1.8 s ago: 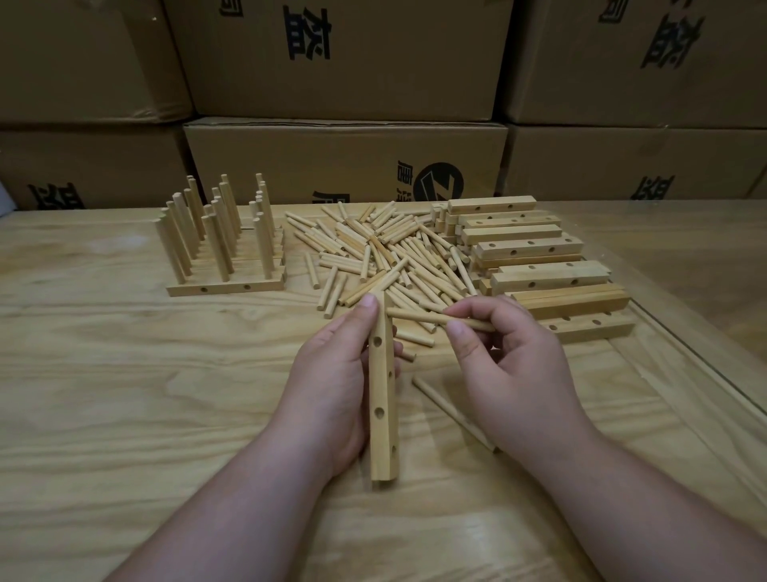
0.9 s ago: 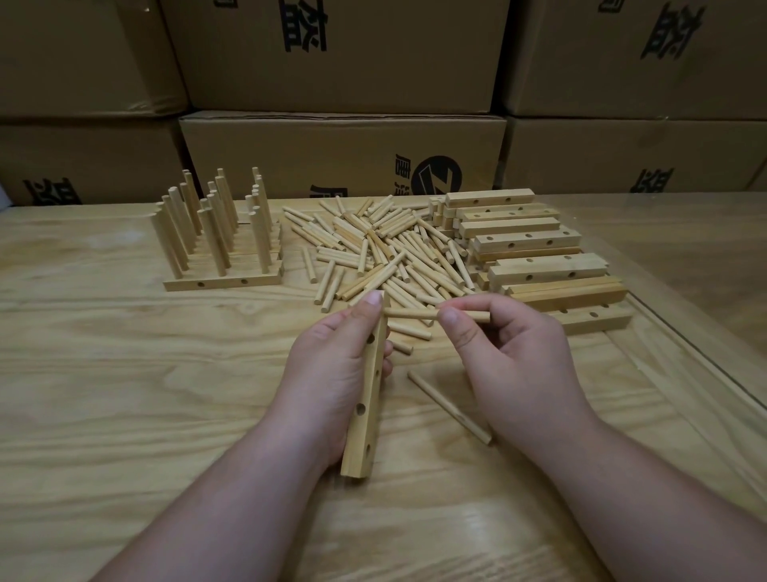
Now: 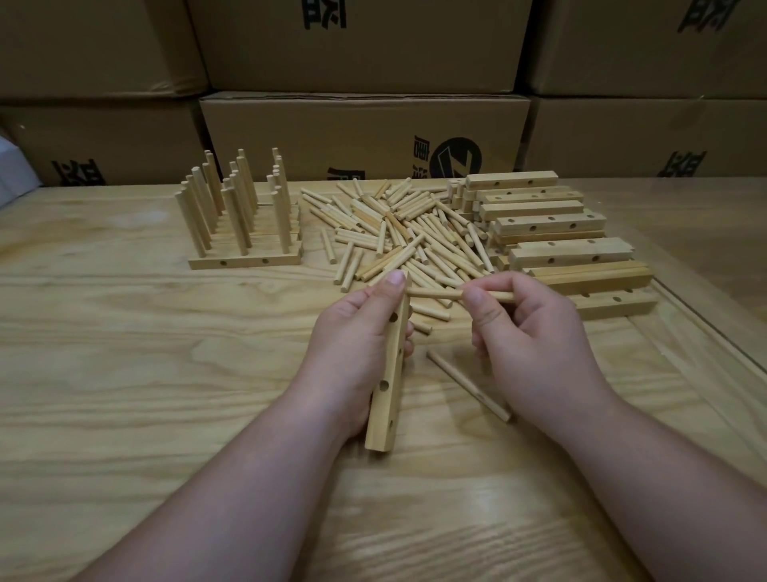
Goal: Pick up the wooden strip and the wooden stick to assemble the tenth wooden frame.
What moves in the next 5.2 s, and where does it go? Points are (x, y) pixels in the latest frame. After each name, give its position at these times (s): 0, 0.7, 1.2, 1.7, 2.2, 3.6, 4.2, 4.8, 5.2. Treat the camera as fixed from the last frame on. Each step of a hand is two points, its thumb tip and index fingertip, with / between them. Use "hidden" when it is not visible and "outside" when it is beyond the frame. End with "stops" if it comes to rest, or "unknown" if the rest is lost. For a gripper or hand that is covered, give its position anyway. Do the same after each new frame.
wooden strip with holes: (388, 365) (387, 365) (409, 336) (372, 317) (393, 316) (408, 316) (414, 304) (418, 297) (405, 312)
round wooden stick: (461, 294) (458, 295) (482, 278) (372, 223) (456, 245) (478, 257) (483, 268) (487, 270) (472, 254)
round wooden stick: (469, 385) (469, 385) (469, 385) (445, 355) (460, 324) (463, 328) (465, 329) (468, 332) (465, 315)
left hand: (404, 269)/(409, 300) (403, 268)/(408, 297) (413, 278)/(432, 285) (352, 268)/(392, 265) (394, 275)/(423, 273) (415, 280)/(442, 277) (422, 282)/(440, 278) (425, 283)/(441, 277) (410, 272)/(435, 283)
right hand: (467, 289)/(461, 297) (462, 289)/(455, 295) (494, 270)/(482, 269) (453, 357)/(461, 362) (445, 326)/(441, 315) (437, 331)/(429, 321) (440, 331)/(434, 319) (441, 334)/(432, 322) (435, 316)/(453, 297)

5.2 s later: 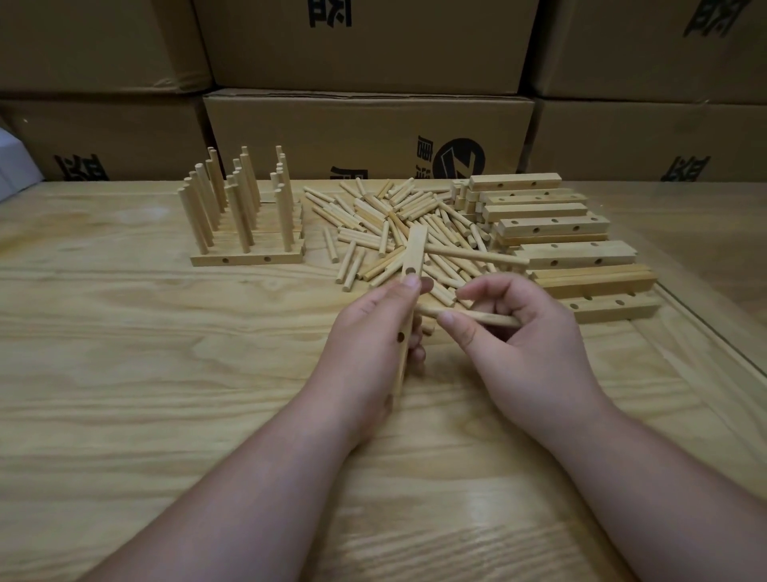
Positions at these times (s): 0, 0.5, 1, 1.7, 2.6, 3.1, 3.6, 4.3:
wooden strip with holes: (407, 312) (366, 302) (365, 303) (364, 297) (355, 287) (374, 284) (379, 282) (380, 279)
round wooden stick: (476, 254) (392, 217) (396, 220) (395, 215) (380, 201) (428, 216) (437, 220) (440, 222)
round wooden stick: (469, 316) (411, 263) (413, 269) (410, 263) (396, 253) (433, 273) (439, 280) (445, 282)
round wooden stick: (419, 323) (419, 323) (419, 328) (452, 312) (423, 326) (435, 338) (438, 344) (442, 346)
left hand: (413, 272)/(438, 284) (353, 264)/(387, 272) (357, 278)/(391, 273) (352, 271)/(391, 265) (341, 261)/(379, 254) (367, 262)/(401, 259) (374, 260)/(412, 266) (378, 263)/(417, 273)
right hand: (438, 316)/(457, 298) (422, 358)/(392, 330) (423, 352)/(408, 333) (459, 315)/(454, 312) (454, 328)/(439, 327) (421, 349)/(421, 343) (411, 350)/(412, 358) (415, 356)/(417, 361)

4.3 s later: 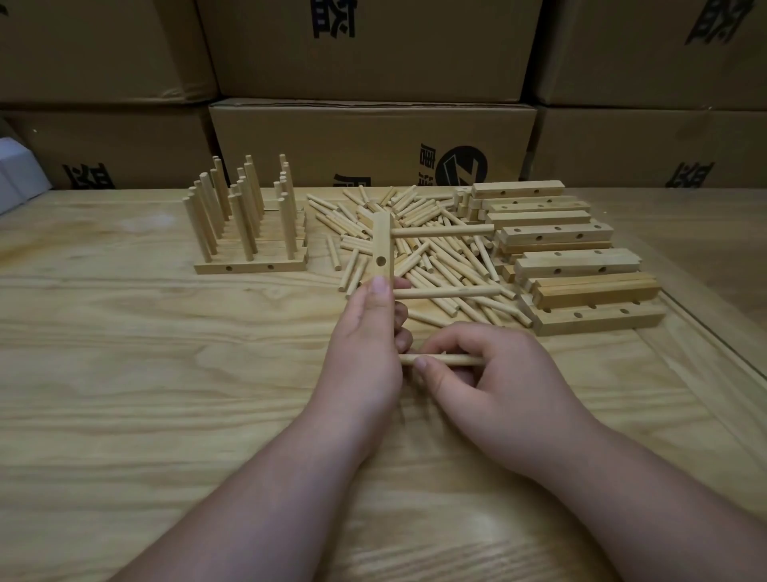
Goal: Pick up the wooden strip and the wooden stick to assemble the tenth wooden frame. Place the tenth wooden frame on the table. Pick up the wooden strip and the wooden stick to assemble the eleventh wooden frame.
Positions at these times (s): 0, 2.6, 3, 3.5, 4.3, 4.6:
wooden strip with holes: (382, 288) (245, 274) stops
round wooden stick: (442, 230) (282, 236) stops
round wooden stick: (447, 292) (236, 237) stops
round wooden stick: (443, 359) (191, 238) stops
wooden strip with holes: (596, 284) (596, 284) (596, 284) (596, 284) (597, 286) (483, 337)
left hand: (380, 273)/(419, 283) (355, 269)/(411, 278) (390, 269)/(438, 297) (374, 294)/(412, 312) (400, 314)/(418, 294) (457, 331)/(444, 295)
right hand: (417, 366)/(419, 371) (353, 267)/(355, 280) (446, 321)/(455, 298) (477, 313)/(479, 336) (481, 300)/(472, 285) (471, 255)/(478, 238)

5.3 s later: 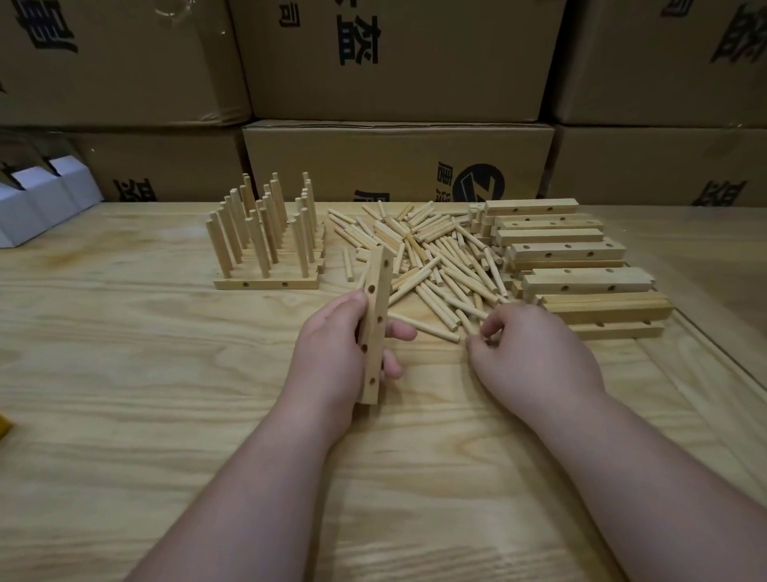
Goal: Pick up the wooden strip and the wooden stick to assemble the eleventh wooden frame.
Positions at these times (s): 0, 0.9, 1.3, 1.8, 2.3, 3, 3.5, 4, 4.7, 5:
wooden strip with holes: (375, 325) (373, 351) (368, 357) (370, 364) (373, 376) (376, 399) (365, 396) (367, 397) (389, 403) (392, 404)
round wooden stick: (470, 326) (454, 295) (454, 292) (432, 310) (442, 314) (438, 322) (436, 321) (429, 318) (438, 318) (440, 318)
left hand: (354, 294)/(388, 290) (363, 286)/(393, 304) (359, 281)/(384, 296) (371, 282)/(392, 309) (372, 280)/(402, 319) (376, 280)/(407, 337) (378, 280)/(394, 336) (370, 273)/(397, 345) (380, 280)/(411, 348) (383, 282)/(414, 350)
right hand: (470, 331)/(486, 337) (457, 309)/(454, 308) (462, 304)/(450, 283) (440, 319)/(430, 304) (435, 316)/(432, 305) (429, 321)/(425, 317) (413, 326)/(417, 325) (407, 318)/(407, 318) (414, 312)/(420, 321) (415, 310)/(420, 323)

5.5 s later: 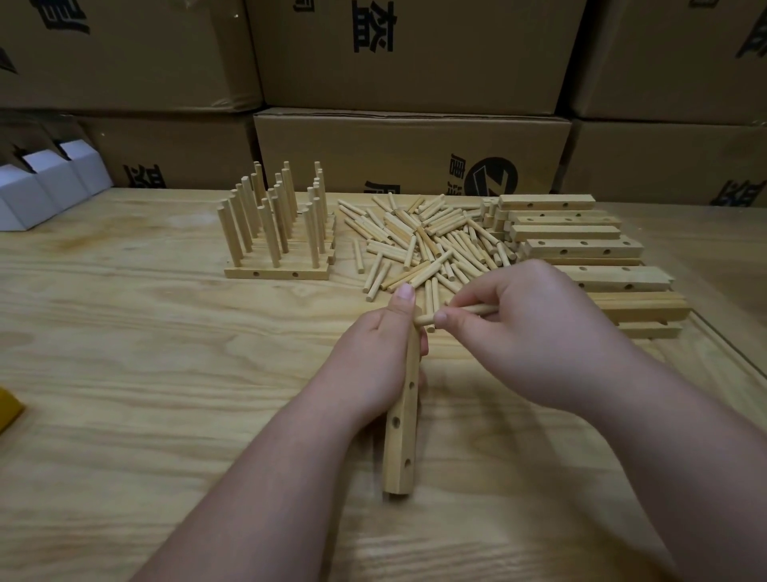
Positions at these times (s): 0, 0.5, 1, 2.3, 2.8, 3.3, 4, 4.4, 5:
wooden strip with holes: (403, 398) (401, 396) (397, 394) (343, 314) (357, 311) (371, 315) (389, 330) (392, 330) (395, 333)
round wooden stick: (459, 313) (456, 315) (452, 315) (349, 219) (383, 223) (423, 240) (449, 260) (448, 256) (454, 266)
round wooden stick: hidden hidden hidden (391, 338) (432, 313) (425, 320) (436, 328) stops
left hand: (402, 278)/(429, 353) (400, 276)/(425, 349) (397, 275)/(427, 343) (327, 277)/(356, 286) (338, 269)/(387, 279) (358, 268)/(405, 286) (378, 274)/(414, 311) (383, 276)/(418, 305) (389, 279)/(418, 313)
right hand: (433, 304)/(440, 315) (429, 306)/(436, 315) (426, 307)/(436, 316) (404, 363)/(400, 357) (439, 321)/(439, 321) (426, 327)/(421, 320) (410, 330)/(417, 333) (405, 324)/(417, 339) (406, 325)/(424, 356)

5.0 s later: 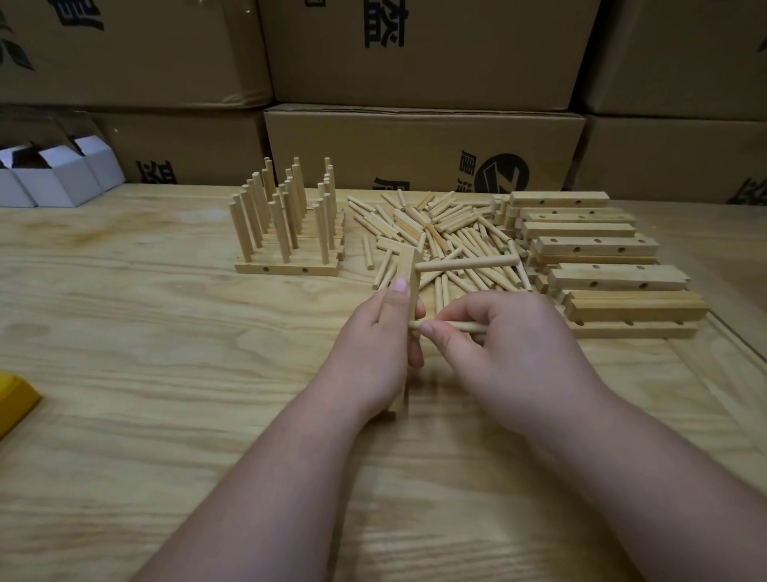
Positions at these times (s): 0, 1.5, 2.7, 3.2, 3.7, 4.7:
wooden strip with holes: (406, 329) (399, 306) (365, 283) stops
round wooden stick: (466, 263) (452, 234) (403, 201) (407, 209) stops
round wooden stick: (453, 326) (457, 288) (417, 259) (419, 267) stops
round wooden stick: hidden (472, 311) (423, 332) (425, 340) stops
left hand: (400, 275)/(429, 309) (391, 269)/(419, 306) (348, 254)/(390, 274) (349, 258)/(387, 296) stops
right hand: (417, 321)/(435, 352) (478, 323)/(490, 318) (444, 336)/(424, 326) (409, 342)/(405, 349) stops

